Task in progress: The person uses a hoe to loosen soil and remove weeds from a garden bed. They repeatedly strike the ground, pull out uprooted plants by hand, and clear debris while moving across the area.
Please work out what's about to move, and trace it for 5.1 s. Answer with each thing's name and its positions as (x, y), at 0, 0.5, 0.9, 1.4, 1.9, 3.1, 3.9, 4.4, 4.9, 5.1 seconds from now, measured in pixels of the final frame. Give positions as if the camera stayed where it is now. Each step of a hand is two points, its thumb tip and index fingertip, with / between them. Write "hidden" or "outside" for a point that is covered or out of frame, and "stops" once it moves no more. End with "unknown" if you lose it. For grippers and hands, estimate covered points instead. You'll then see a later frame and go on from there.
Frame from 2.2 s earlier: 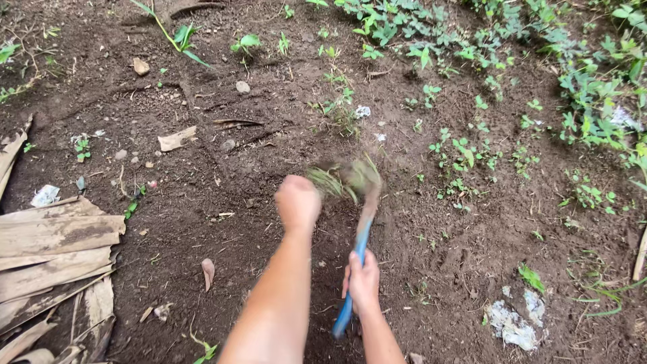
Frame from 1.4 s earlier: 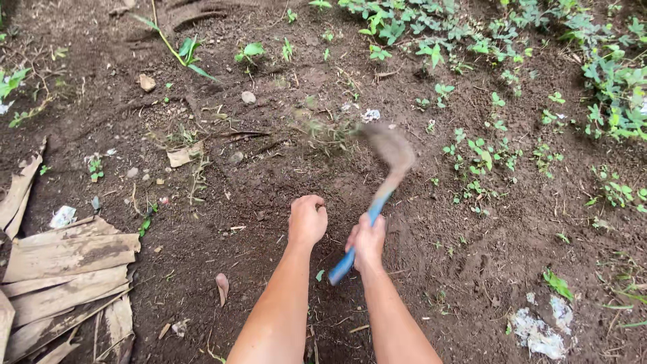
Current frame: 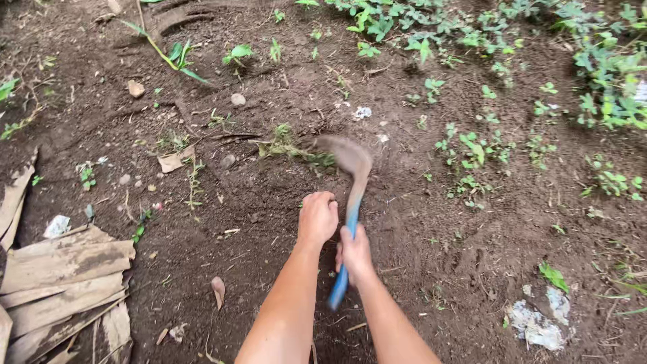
blue-handled sickle hoe: (355, 199) (369, 196) (377, 184) (387, 185) (367, 195) (312, 181) (297, 230) (485, 225) (442, 215) (412, 222)
stringy weed clump: (295, 151) (299, 153) (291, 148) (304, 149) (304, 149) (205, 231) (212, 243) (205, 231) stops
left hand: (334, 206)/(332, 200) (337, 209)/(337, 204) (337, 206)/(337, 204) (338, 206)/(340, 204) (343, 205)/(343, 202) (359, 189)/(358, 191) (393, 188)/(397, 186) (386, 209)/(385, 199) (385, 225)/(385, 218) (388, 231)/(386, 224)
right hand: (347, 228)/(349, 231) (356, 222)/(359, 223) (366, 213)/(366, 214) (365, 209)/(365, 214) (358, 223)/(359, 223) (308, 212)/(308, 214) (316, 244)/(314, 241) (457, 236)/(452, 240) (426, 231)/(423, 238) (397, 242)/(396, 246)

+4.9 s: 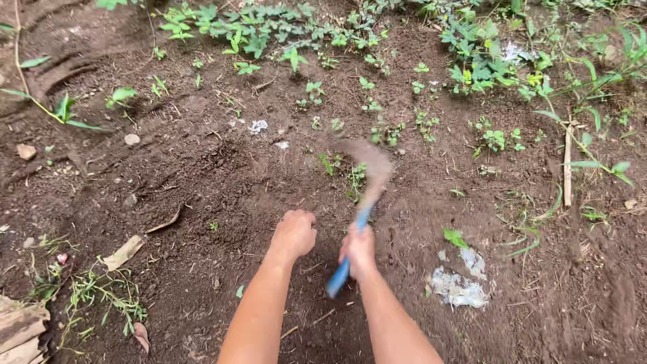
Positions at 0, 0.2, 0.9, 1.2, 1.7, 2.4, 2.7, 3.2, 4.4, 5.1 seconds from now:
blue-handled sickle hoe: (366, 205) (340, 219) (365, 240) (356, 240) (389, 232) (392, 229) (411, 222) (424, 238) (437, 205) (460, 205)
left hand: (313, 230)/(312, 222) (316, 235)/(315, 228) (316, 232)/(315, 223) (319, 234)/(320, 227) (327, 232)/(327, 221) (351, 224)/(350, 213) (378, 209)/(377, 201) (373, 193)/(373, 188) (374, 186)/(374, 185) (391, 175)/(392, 175)
right hand: (355, 224)/(354, 231) (331, 242)/(332, 247) (348, 260)/(348, 267) (340, 263)/(340, 271) (367, 243)/(367, 250) (363, 240)/(363, 245) (380, 237)/(382, 242) (401, 234)/(391, 238) (416, 200)/(403, 200) (437, 204)/(429, 205)

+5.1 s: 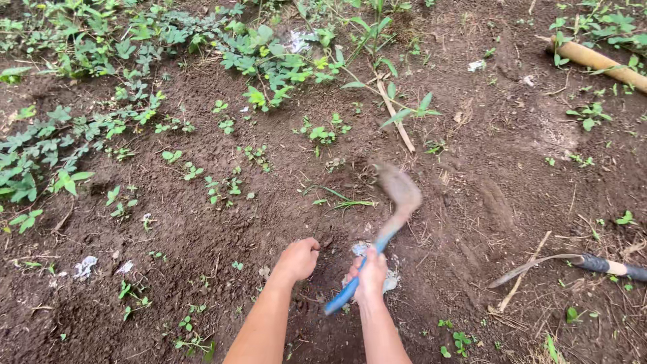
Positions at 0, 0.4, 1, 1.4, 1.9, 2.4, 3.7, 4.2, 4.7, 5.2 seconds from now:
blue-handled sickle hoe: (388, 232) (368, 249) (380, 261) (378, 262) (359, 229) (340, 227) (310, 229) (300, 240) (294, 285) (238, 332)
left hand: (316, 253)/(316, 248) (309, 250)/(309, 244) (311, 250)/(310, 244) (308, 250)/(308, 245) (286, 250)/(284, 243) (282, 266)/(280, 258) (266, 287)/(268, 283) (265, 289)/(266, 285) (270, 287)/(271, 280) (276, 292)/(275, 285)
right hand: (372, 245)/(366, 251) (357, 262)/(352, 269) (368, 265)/(364, 272) (364, 270)/(359, 278) (346, 244)/(342, 249) (329, 245)/(327, 253) (298, 252)/(298, 259) (284, 269)/(286, 276) (289, 305)/(291, 311) outside

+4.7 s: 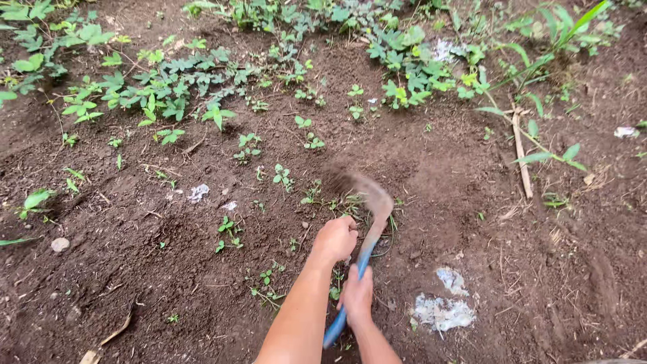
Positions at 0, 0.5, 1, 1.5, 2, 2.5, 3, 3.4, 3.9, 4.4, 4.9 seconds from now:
blue-handled sickle hoe: (369, 243) (306, 259) (296, 294) (355, 242) (339, 244) (306, 235) (280, 269) (312, 271) (329, 297) (337, 290) (330, 242)
left hand: (355, 232)/(354, 228) (359, 238)/(358, 233) (351, 269)/(353, 263) (342, 287)/(343, 282) (336, 281)/(333, 271) (320, 277)/(318, 268) (318, 273)/(316, 268) (273, 252)/(249, 251) (268, 245)/(264, 255) (294, 232)/(286, 228) (290, 234)/(286, 232)
right hand: (358, 257)/(357, 264) (314, 304)/(310, 310) (306, 318)/(307, 319) (348, 270)/(341, 273) (327, 274)/(308, 278) (300, 285)/(297, 277) (302, 322)/(304, 313) (318, 323)/(312, 320) (341, 358)/(332, 351) (349, 345)/(338, 338) (338, 288)/(332, 283)

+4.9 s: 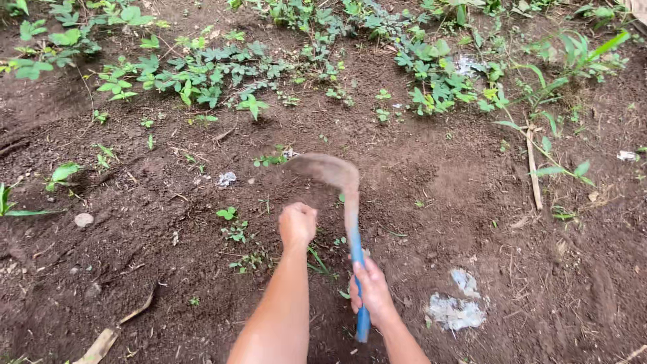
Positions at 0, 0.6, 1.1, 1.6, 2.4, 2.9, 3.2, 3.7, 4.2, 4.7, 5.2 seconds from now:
blue-handled sickle hoe: (352, 224) (376, 205) (394, 182) (380, 176) (378, 184) (396, 184) (405, 189) (394, 191) (455, 174) (448, 163) (456, 141)
left hand: (315, 213)/(310, 211) (353, 243)/(355, 226) (339, 242)/(335, 231) (360, 240)/(358, 232) (365, 194)/(361, 190) (364, 182)/(358, 175) (364, 180)/(358, 173) (370, 178)/(365, 172) (371, 181)/(366, 175) (372, 180)/(369, 174) (373, 188)/(370, 181)
right hand: (355, 266)/(348, 263) (368, 241)/(363, 242) (372, 206)/(377, 210) (369, 201)/(366, 208) (375, 209)/(375, 216) (389, 208)/(387, 216) (394, 207)/(393, 214) (384, 212)/(384, 220) (438, 185)/(435, 191) (433, 179)/(430, 184) (439, 156)/(436, 160)

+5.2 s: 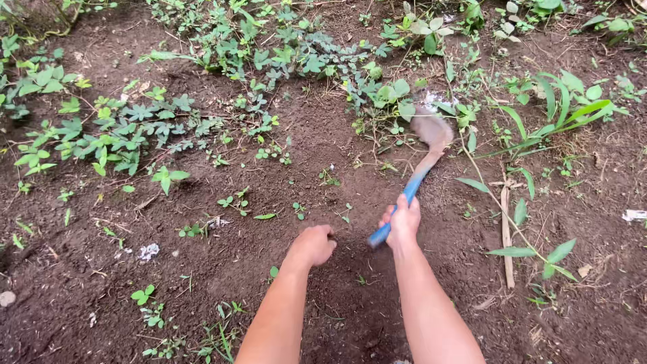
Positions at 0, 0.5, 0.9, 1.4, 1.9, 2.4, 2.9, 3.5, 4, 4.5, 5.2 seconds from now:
blue-handled sickle hoe: (418, 177) (403, 167) (388, 172) (380, 183) (395, 197) (393, 204) (385, 218) (351, 230) (336, 251) (355, 214) (349, 190)
left hand: (333, 246)/(331, 234) (334, 251)/(332, 241) (334, 254)/(333, 246) (335, 251)/(335, 244) (332, 247)/(335, 243) (338, 247)/(338, 241) (343, 246)/(343, 242) (341, 261)/(339, 249) (343, 261)/(336, 245) (354, 247)/(342, 230) (313, 246)/(300, 233)
right hand: (402, 195)/(400, 200) (386, 181)/(387, 184) (380, 188)/(380, 190) (368, 207)/(368, 209) (383, 225)/(383, 228) (375, 238)/(375, 242) (371, 250)/(368, 254) (342, 266)/(339, 273) (342, 297)/(342, 301) (352, 249)/(347, 253) (346, 211)/(348, 216)

